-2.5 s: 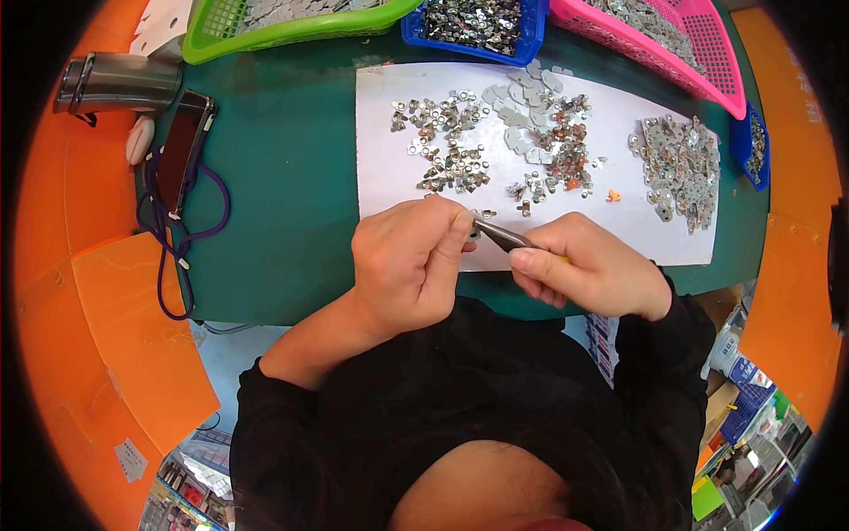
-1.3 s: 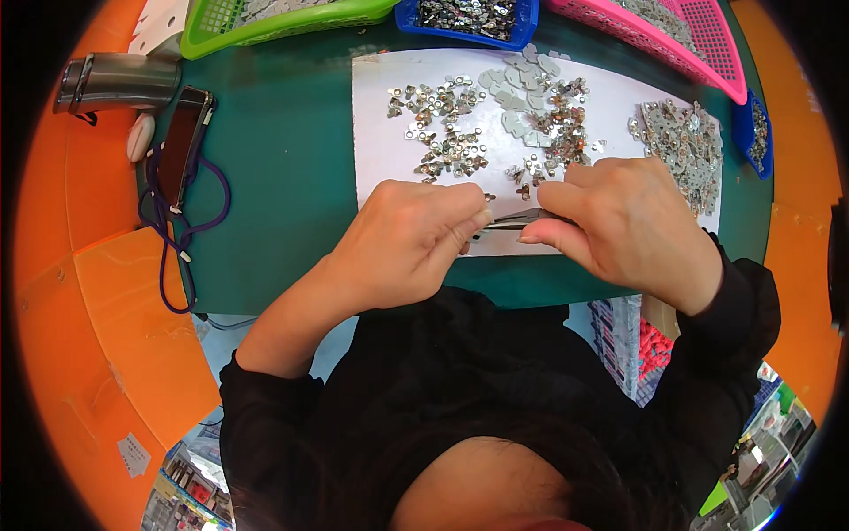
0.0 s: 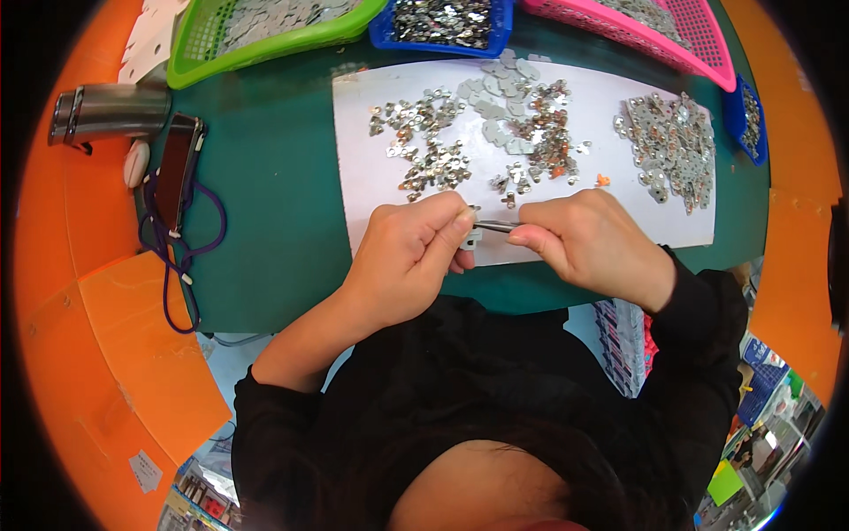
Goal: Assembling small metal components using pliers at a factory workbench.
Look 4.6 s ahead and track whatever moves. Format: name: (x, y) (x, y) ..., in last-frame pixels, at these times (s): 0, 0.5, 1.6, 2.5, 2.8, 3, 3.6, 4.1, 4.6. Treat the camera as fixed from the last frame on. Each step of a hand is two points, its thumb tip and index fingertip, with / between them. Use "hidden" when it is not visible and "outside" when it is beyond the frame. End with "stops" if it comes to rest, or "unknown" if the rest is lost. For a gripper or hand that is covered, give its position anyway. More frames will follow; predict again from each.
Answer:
yellow-handled needle-nose pliers: (515, 228) hidden (552, 224) (565, 159) (552, 138) (546, 161) (524, 144) (534, 217) (514, 203)
gray oval plate: hidden hidden hidden (435, 181) (474, 190) (466, 177) (459, 191) (463, 237) (433, 220)
small silver metal clip: hidden hidden hidden (502, 170) (497, 159) (483, 171) (482, 184) (462, 195) (441, 209)
left hand: (465, 214)/(460, 243) (393, 147)/(390, 151) (491, 132)/(492, 120) (444, 192)/(456, 154) (467, 179)/(489, 175) (465, 178)/(484, 179) (455, 199)/(459, 177) (456, 236)/(460, 228) (427, 226)/(416, 220)
right hand: (515, 235)/(541, 238) (668, 153)/(673, 176) (548, 208)/(534, 190) (509, 170)/(504, 161) (510, 148)/(492, 145) (490, 173)/(482, 164) (496, 163)/(484, 173) (482, 226)/(490, 215) (536, 179)/(498, 146)

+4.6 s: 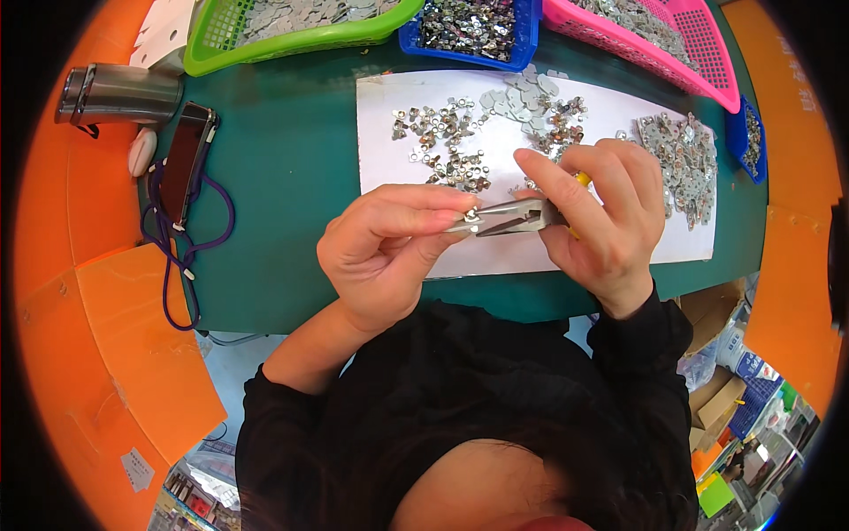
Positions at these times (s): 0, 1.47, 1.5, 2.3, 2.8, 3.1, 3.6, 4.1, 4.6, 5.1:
yellow-handled needle-nose pliers: (537, 214) (540, 224) (540, 225) (518, 246) (522, 246) (519, 237) (520, 221) (525, 208) (522, 206) (536, 209)
gray oval plate: (463, 226) (479, 241) (479, 241) (476, 202) (467, 201) (465, 201) (464, 191) (461, 184) (459, 184) (474, 204)
small silver metal clip: (471, 215) (486, 236) (486, 235) hidden hidden hidden hidden hidden hidden hidden
left hand: (455, 231)/(447, 225) (468, 249)/(456, 243) (468, 248)/(457, 243) (459, 206)/(452, 194) (465, 211)/(447, 176) (466, 209)/(429, 143) (463, 197)/(440, 168) (460, 192)/(434, 170) (456, 195)/(425, 182) (463, 208)/(446, 189)
right hand: (557, 192)/(529, 158) (549, 195)/(541, 177) (550, 195)/(541, 177) (524, 243)/(531, 309) (528, 232)/(535, 307) (527, 224)/(535, 302) (514, 236)/(535, 241) (519, 223)/(538, 217) (514, 226)/(541, 209) (537, 229)/(572, 208)

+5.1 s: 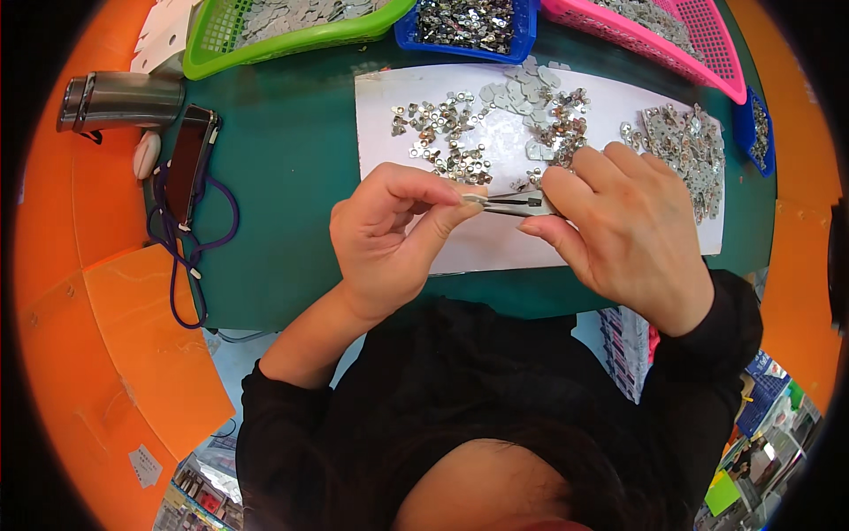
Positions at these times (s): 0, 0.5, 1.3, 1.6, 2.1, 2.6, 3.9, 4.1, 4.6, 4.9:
yellow-handled needle-nose pliers: (537, 203) (537, 195) (536, 201) (533, 197) (527, 194) (530, 184) (520, 201) (522, 217) (625, 154) (571, 210)
gray oval plate: (472, 199) (473, 195) (479, 204) (480, 196) (475, 191) (473, 178) (468, 183) (450, 194) (473, 194) (512, 224)
small metal contact tab: hidden hidden hidden hidden hidden hidden hidden hidden (599, 157) (518, 206)
left hand: (462, 204)/(444, 185) (460, 194)/(460, 180) (470, 200)/(468, 190) (474, 195)/(470, 184) (470, 187)/(469, 175) (458, 172)/(459, 159) (454, 189)/(450, 172) (429, 195)/(429, 180) (471, 204)/(467, 177) (507, 229)/(499, 196)
right hand: (538, 224)/(574, 202) (545, 221)/(583, 198) (542, 219)/(578, 200) (539, 213)/(574, 197) (526, 213)/(569, 201) (533, 201)/(562, 198) (509, 216)/(538, 210) (517, 224)/(546, 211) (615, 156)/(620, 148) (549, 206)/(554, 192)

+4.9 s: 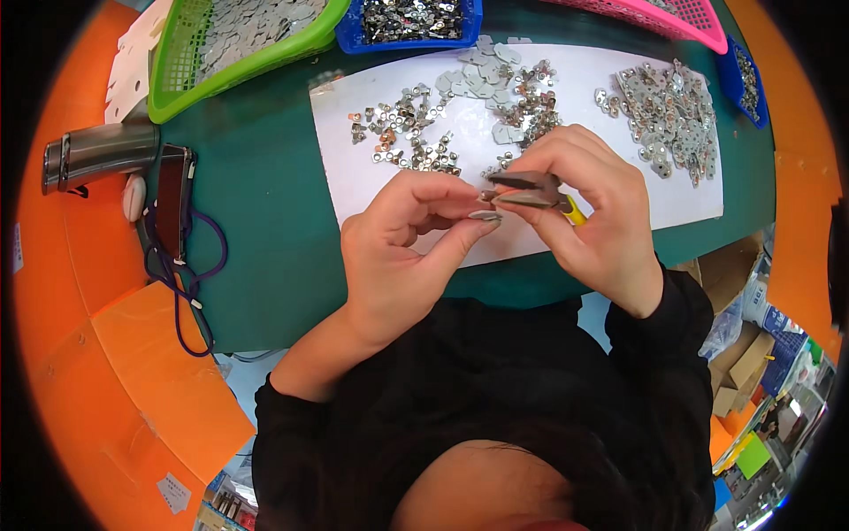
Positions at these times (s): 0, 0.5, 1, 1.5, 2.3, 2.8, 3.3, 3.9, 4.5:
yellow-handled needle-nose pliers: (547, 192) (531, 207) (512, 189) (506, 203) (511, 237) (502, 240) (491, 237) (498, 215) (499, 230)
gray oval plate: (486, 216) (474, 221) (443, 202) (444, 206) (423, 216) (437, 225) (439, 227) (444, 236) (448, 253)
small metal contact tab: (488, 196) (470, 194) (452, 191) (450, 198) hidden hidden hidden hidden hidden
left hand: (481, 222)/(467, 189) (464, 219)/(471, 189) (434, 208)/(433, 179) (429, 211)/(432, 185) (404, 199)/(409, 220) (422, 207)/(421, 226) (426, 219)/(420, 232) (428, 214)/(418, 233) (446, 238)/(432, 244)
right hand: (523, 192)/(524, 176) (517, 217)/(504, 199) (496, 215)/(523, 172) (485, 228)/(521, 191) (497, 203)/(519, 291) (486, 203)/(517, 289) (483, 225)/(522, 265) (514, 219)/(544, 213) (509, 232)/(548, 218)

